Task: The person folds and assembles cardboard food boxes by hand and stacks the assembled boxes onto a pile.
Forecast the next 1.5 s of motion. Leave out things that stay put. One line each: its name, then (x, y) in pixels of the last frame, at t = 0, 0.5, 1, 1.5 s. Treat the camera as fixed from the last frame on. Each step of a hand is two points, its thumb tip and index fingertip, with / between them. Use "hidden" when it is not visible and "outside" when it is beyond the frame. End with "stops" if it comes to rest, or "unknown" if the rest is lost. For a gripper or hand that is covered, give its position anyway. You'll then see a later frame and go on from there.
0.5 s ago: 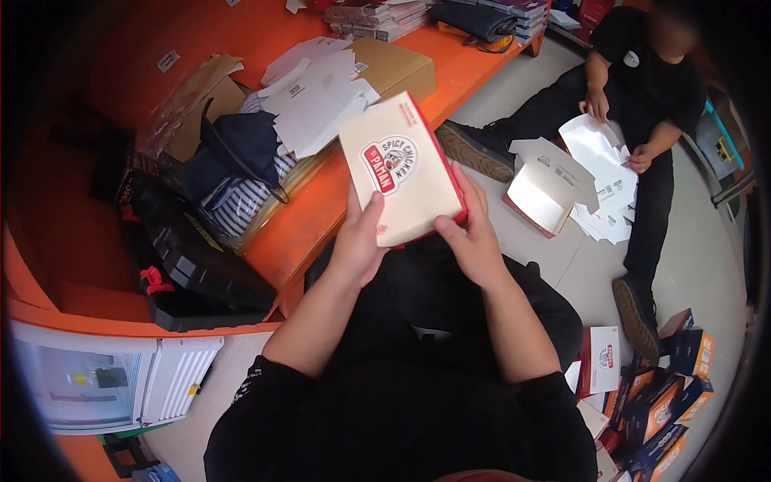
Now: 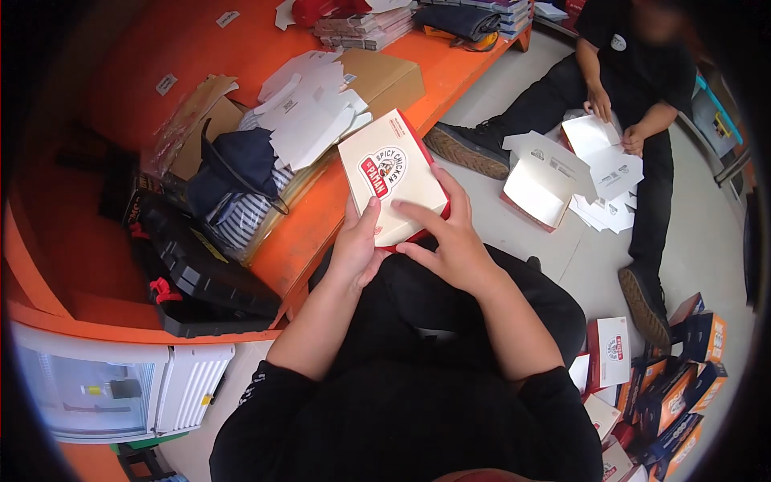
cream and red chicken box: (393, 178) (394, 192) (357, 216) (379, 195)
left hand: (370, 195)/(376, 182) (364, 205)/(379, 195) (285, 208)/(306, 200) (312, 225)/(311, 195)
right hand: (407, 247)/(399, 209) (403, 237)/(387, 221) (413, 240)/(393, 220) (437, 197)/(444, 169)

